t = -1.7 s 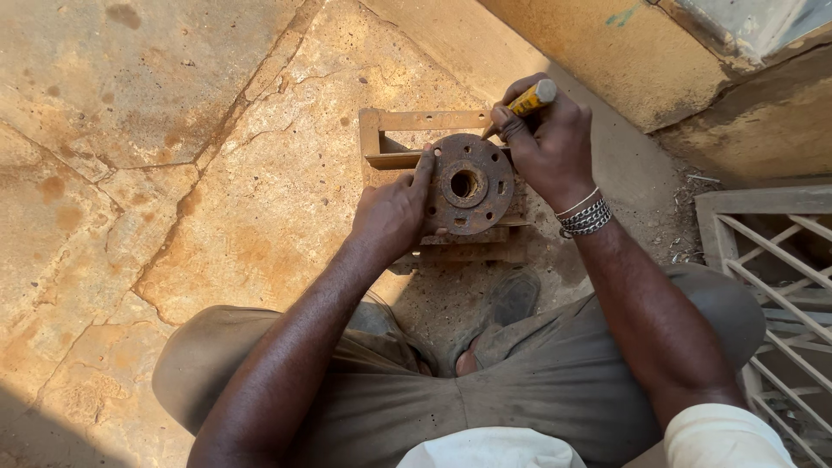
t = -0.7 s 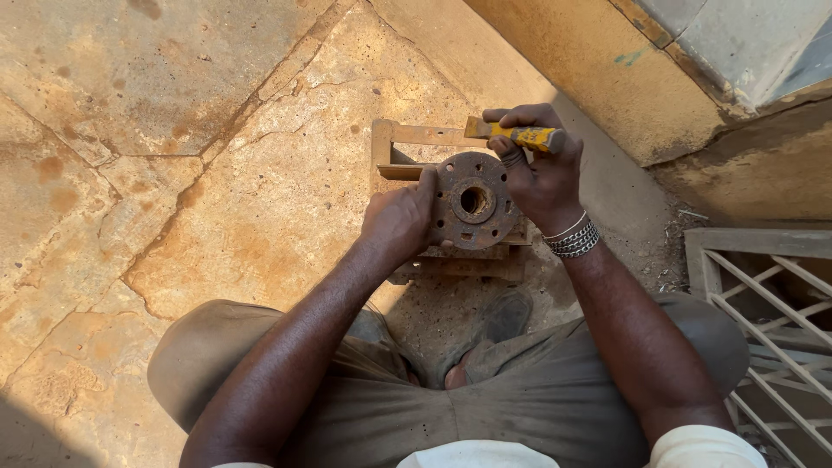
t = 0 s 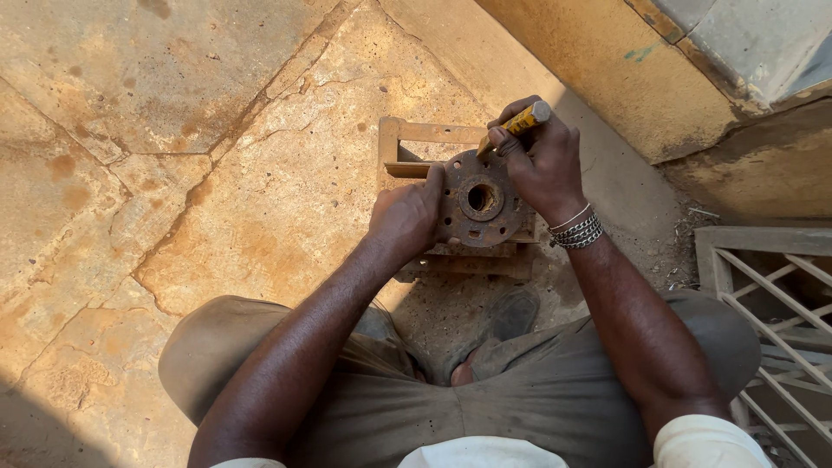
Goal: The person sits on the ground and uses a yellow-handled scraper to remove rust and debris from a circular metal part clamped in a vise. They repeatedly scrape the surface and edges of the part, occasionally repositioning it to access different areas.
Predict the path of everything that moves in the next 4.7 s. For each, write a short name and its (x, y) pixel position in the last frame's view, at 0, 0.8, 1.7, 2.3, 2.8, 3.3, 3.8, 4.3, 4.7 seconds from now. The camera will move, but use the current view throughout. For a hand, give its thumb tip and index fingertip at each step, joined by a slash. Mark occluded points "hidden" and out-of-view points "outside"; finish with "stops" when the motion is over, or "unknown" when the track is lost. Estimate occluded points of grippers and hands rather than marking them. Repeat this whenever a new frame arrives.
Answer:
yellow metal chisel scraper: (515, 126) (507, 148) (513, 141) (509, 146) (499, 151) (515, 150) (520, 136) (512, 147) (518, 151)
right hand: (494, 132)/(506, 122) (493, 152)/(501, 139) (494, 147)/(499, 136) (484, 154)/(489, 141) (485, 152)/(491, 140) (486, 151)/(490, 138) (478, 144)/(484, 131) (482, 154)/(486, 143) (486, 147)/(493, 135)

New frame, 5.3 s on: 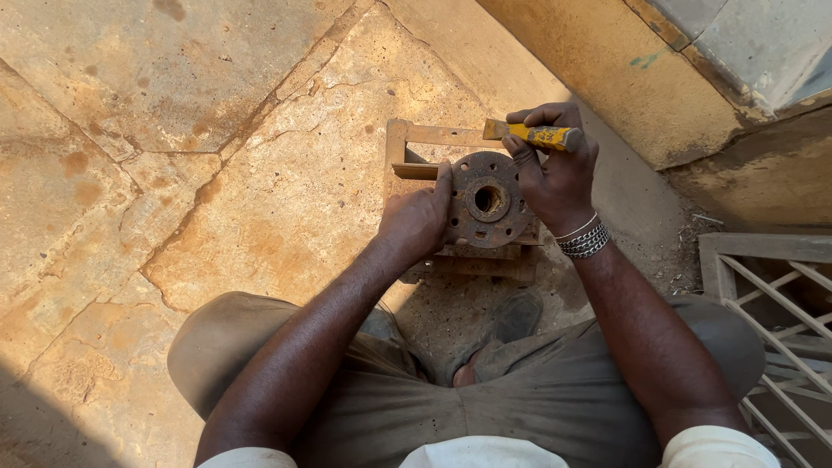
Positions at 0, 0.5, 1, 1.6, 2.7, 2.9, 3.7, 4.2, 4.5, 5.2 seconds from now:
yellow metal chisel scraper: (532, 134) (537, 116) (530, 122) (537, 131) (545, 155) (529, 169) (519, 160) (522, 151) (518, 156) (498, 157)
right hand: (504, 133)/(524, 120) (506, 123)/(527, 108) (511, 122)/(530, 110) (513, 136)/(529, 125) (522, 163)/(534, 154) (510, 165)/(520, 152) (488, 159)/(500, 144) (483, 158)/(493, 143) (475, 159)/(486, 139) (469, 168)/(487, 153)

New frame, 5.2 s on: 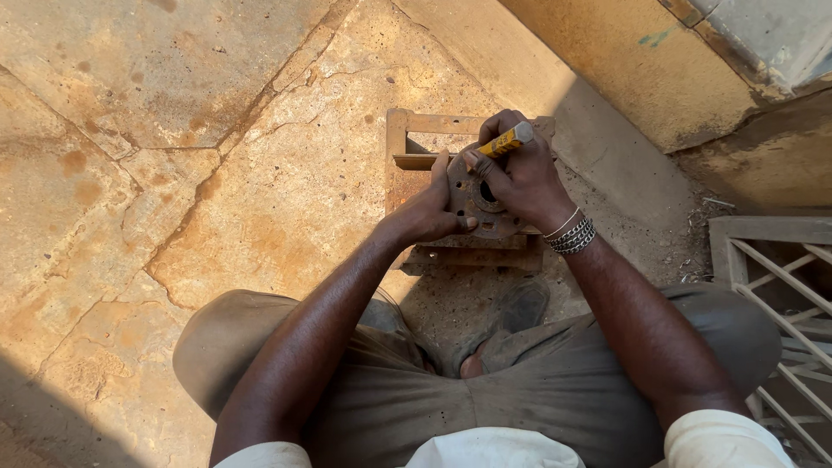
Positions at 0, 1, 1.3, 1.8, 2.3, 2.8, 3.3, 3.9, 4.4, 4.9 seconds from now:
yellow metal chisel scraper: (501, 144) (498, 128) (500, 126) (501, 137) (489, 145) (522, 140) (523, 131) (541, 126) (480, 149) (489, 146)
left hand: (476, 225)/(438, 151) (478, 223)/(440, 153) (475, 224)/(439, 152) (474, 224)/(440, 153) (477, 224)/(442, 152) (477, 224)/(442, 152) (477, 225)/(443, 151) (475, 224)/(442, 152) (473, 226)/(456, 155) (474, 211)/(450, 158)
right hand: (471, 156)/(489, 140) (467, 136)/(510, 87) (473, 138)/(516, 92) (488, 141)/(526, 92) (490, 144)/(524, 106) (499, 143)/(541, 108) (500, 144)/(544, 103) (513, 136)/(566, 99) (476, 168)/(501, 124) (473, 157)/(511, 120)

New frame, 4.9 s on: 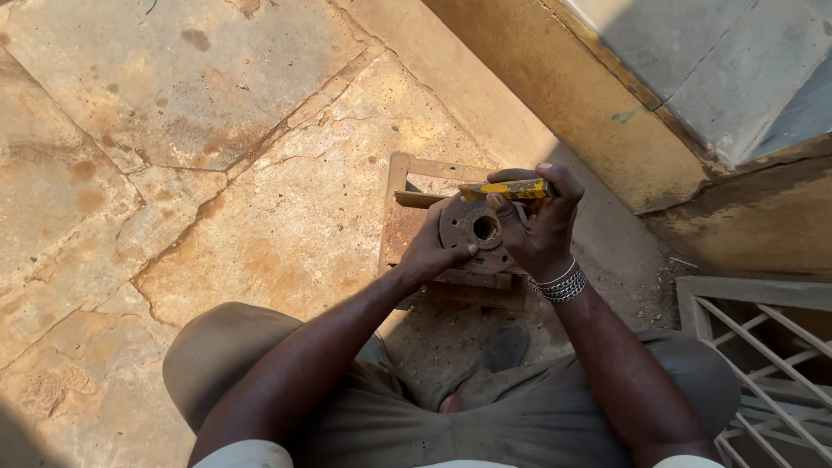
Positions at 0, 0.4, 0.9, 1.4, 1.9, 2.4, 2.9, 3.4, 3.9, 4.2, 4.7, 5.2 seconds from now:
yellow metal chisel scraper: (504, 190) (481, 193) (501, 181) (501, 185) (489, 201) (504, 207) (513, 205) (495, 199) (497, 199) (488, 204) (507, 205) (497, 202)
left hand: (477, 249)/(458, 200) (484, 248)/(473, 225) (487, 250)/(466, 227) (494, 252)/(470, 213) (495, 252)/(467, 208) (491, 252)/(471, 208) (495, 251)/(466, 211) (493, 253)/(468, 220) (492, 253)/(454, 223) (491, 251)/(456, 216) (489, 249)/(456, 213) (488, 250)/(458, 210)
right hand: (488, 199)/(526, 170) (483, 196)/(516, 171) (479, 186)/(511, 162) (483, 193)/(517, 163) (489, 205)/(517, 176) (489, 207)/(523, 186) (493, 209)/(528, 187) (494, 202)/(523, 175) (498, 198)/(529, 171) (491, 205)/(524, 181) (480, 213)/(513, 183) (489, 211)/(522, 182)

